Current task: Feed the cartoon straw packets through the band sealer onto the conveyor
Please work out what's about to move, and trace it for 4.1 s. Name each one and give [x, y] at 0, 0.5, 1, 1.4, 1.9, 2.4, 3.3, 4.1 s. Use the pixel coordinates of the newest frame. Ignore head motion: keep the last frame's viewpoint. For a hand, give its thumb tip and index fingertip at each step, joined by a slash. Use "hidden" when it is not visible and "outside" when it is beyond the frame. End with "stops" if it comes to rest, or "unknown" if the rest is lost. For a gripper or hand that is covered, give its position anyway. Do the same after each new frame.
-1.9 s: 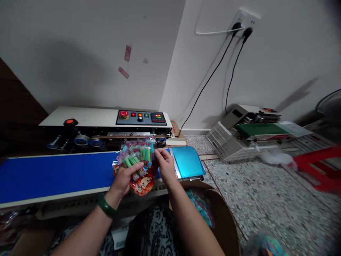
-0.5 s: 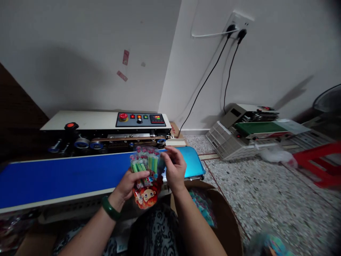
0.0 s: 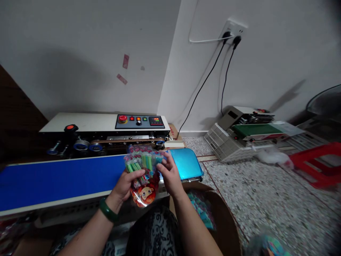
bunch of green cartoon straw packets: [143, 175] [135, 171] [137, 171] [139, 170] [135, 169] [139, 170] stops
blue cartoon straw packet: [159, 164] [168, 162] [133, 166] [91, 171] [91, 171] hidden hidden hidden
green cartoon straw packet: hidden hidden [145, 164] [157, 161] [166, 159] [135, 162] [30, 170] hidden
blue cartoon straw packet: hidden hidden hidden hidden hidden hidden [152, 162] [64, 174]
left hand: [146, 170]/[148, 166] [139, 166]/[139, 163] [143, 166]/[143, 159] [144, 165]/[143, 159] [139, 163]/[138, 161] [143, 165]/[142, 158] [146, 163]/[144, 156] [145, 162]/[143, 159]
right hand: [158, 165]/[158, 157] [167, 153]/[168, 152] [151, 161]/[153, 163] [156, 159]/[158, 158] [164, 153]/[166, 153] [157, 157]/[153, 153] [157, 156]/[155, 151] [174, 158]/[178, 151]

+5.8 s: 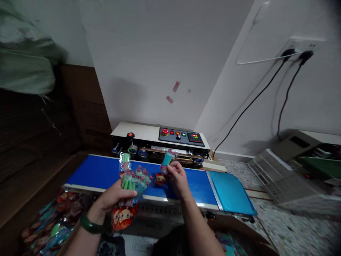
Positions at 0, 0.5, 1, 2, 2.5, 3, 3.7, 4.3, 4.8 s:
bunch of green cartoon straw packets: [129, 196] [165, 193] [179, 185] [195, 199] [191, 195] [189, 191] [188, 186] [183, 183] [185, 186]
blue cartoon straw packet: [165, 168] [222, 187] [198, 179] [127, 169] hidden hidden hidden hidden hidden
green cartoon straw packet: hidden hidden hidden [221, 183] [218, 185] [184, 179] [134, 170] hidden hidden
blue cartoon straw packet: hidden hidden hidden hidden [202, 183] [201, 181] [172, 176] [146, 172] [146, 172]
green cartoon straw packet: hidden hidden hidden hidden hidden hidden hidden [215, 184] [179, 178]
left hand: [139, 192]/[141, 181] [171, 191]/[172, 180] [184, 179]/[181, 173] [203, 197]/[203, 187] [198, 191]/[197, 181] [197, 188]/[196, 179] [194, 181]/[190, 174] [189, 178]/[185, 172] [194, 181]/[189, 175]
right hand: [169, 167]/[172, 167] [218, 177]/[220, 178] [203, 167]/[200, 165] [218, 179]/[216, 177] [214, 176]/[217, 178] [204, 180]/[201, 176] [204, 173]/[200, 169] [212, 176]/[213, 176] [199, 179]/[198, 177]

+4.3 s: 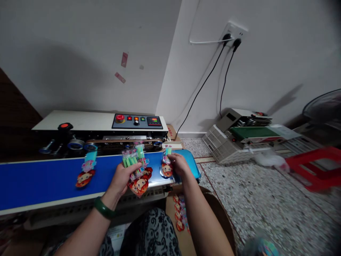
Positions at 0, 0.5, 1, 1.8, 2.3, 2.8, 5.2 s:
bunch of green cartoon straw packets: [136, 169] [138, 172] [139, 175] [140, 175] [135, 170] [138, 177] hidden
green cartoon straw packet: [167, 162] [131, 166] [80, 170] hidden hidden hidden hidden
green cartoon straw packet: hidden [153, 161] [160, 160] [84, 165] hidden hidden hidden
green cartoon straw packet: hidden hidden hidden [164, 161] [20, 173] hidden hidden
green cartoon straw packet: hidden hidden hidden hidden [154, 168] [69, 172] hidden
right hand: [166, 155]/[168, 155] [152, 162]/[153, 160] [162, 151]/[165, 151] [163, 154]/[165, 153] [152, 164]/[155, 161] [160, 150]/[161, 151] [207, 215]/[208, 217]

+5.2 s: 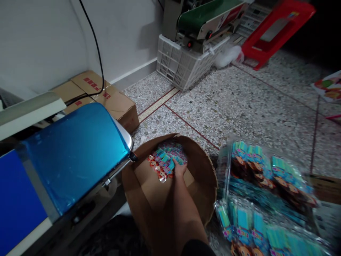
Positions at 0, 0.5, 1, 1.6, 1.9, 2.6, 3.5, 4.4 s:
bunch of blue cartoon straw packets: [167, 161] [170, 162] [181, 174] hidden hidden hidden hidden hidden
right hand: [182, 156]/[184, 155] [181, 158]/[185, 157] [194, 164]/[197, 154] unknown

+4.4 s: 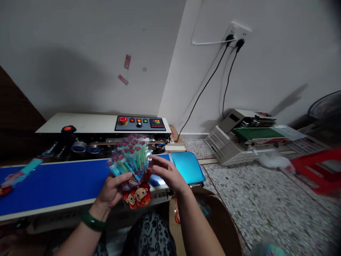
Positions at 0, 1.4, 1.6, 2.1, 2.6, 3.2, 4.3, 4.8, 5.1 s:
bunch of blue cartoon straw packets: [133, 169] [137, 172] [140, 171] [139, 174] [135, 171] [139, 170] [141, 174] [149, 180] [138, 176]
green cartoon straw packet: hidden hidden hidden [171, 162] [161, 165] [107, 172] hidden hidden hidden
blue cartoon straw packet: hidden hidden hidden hidden hidden [171, 163] [96, 171] [96, 171] hidden
left hand: [132, 172]/[132, 160] [140, 175]/[140, 163] [142, 173]/[142, 161] [141, 174]/[140, 165] [137, 172]/[136, 161] [142, 170]/[139, 163] [145, 170]/[144, 163] [153, 178]/[154, 169] [141, 174]/[141, 163]
right hand: [155, 165]/[150, 156] [150, 165]/[151, 165] [158, 162]/[159, 165] [172, 160]/[172, 158] [165, 154]/[166, 154] [179, 155]/[180, 157] [175, 158]/[176, 155] [171, 161]/[172, 158] [171, 157]/[172, 157]

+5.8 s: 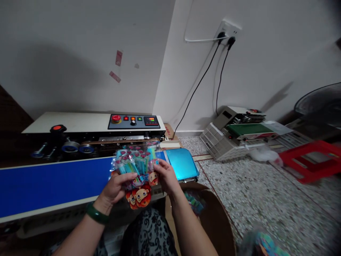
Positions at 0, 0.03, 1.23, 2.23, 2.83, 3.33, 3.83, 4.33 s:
bunch of blue cartoon straw packets: [133, 175] [131, 176] [133, 172] [145, 180] [141, 183] [141, 178] [138, 177] [132, 174]
blue cartoon straw packet: [152, 165] [155, 164] [82, 167] hidden hidden hidden hidden hidden
pair of cartoon straw packets: hidden hidden [159, 164] [160, 163] [156, 179] [163, 167] [171, 163] [164, 157]
left hand: [138, 173]/[139, 166] [137, 173]/[138, 166] [137, 166]/[136, 159] [150, 175]/[150, 165] [148, 175]/[150, 166] [145, 173]/[146, 162] [144, 172]/[145, 158] [137, 169]/[139, 156]
right hand: [156, 165]/[154, 159] [158, 163]/[157, 158] [163, 157]/[163, 152] [160, 164]/[158, 158] [153, 179]/[155, 164] [164, 167]/[165, 163] [170, 164]/[173, 162] [163, 156]/[165, 155]

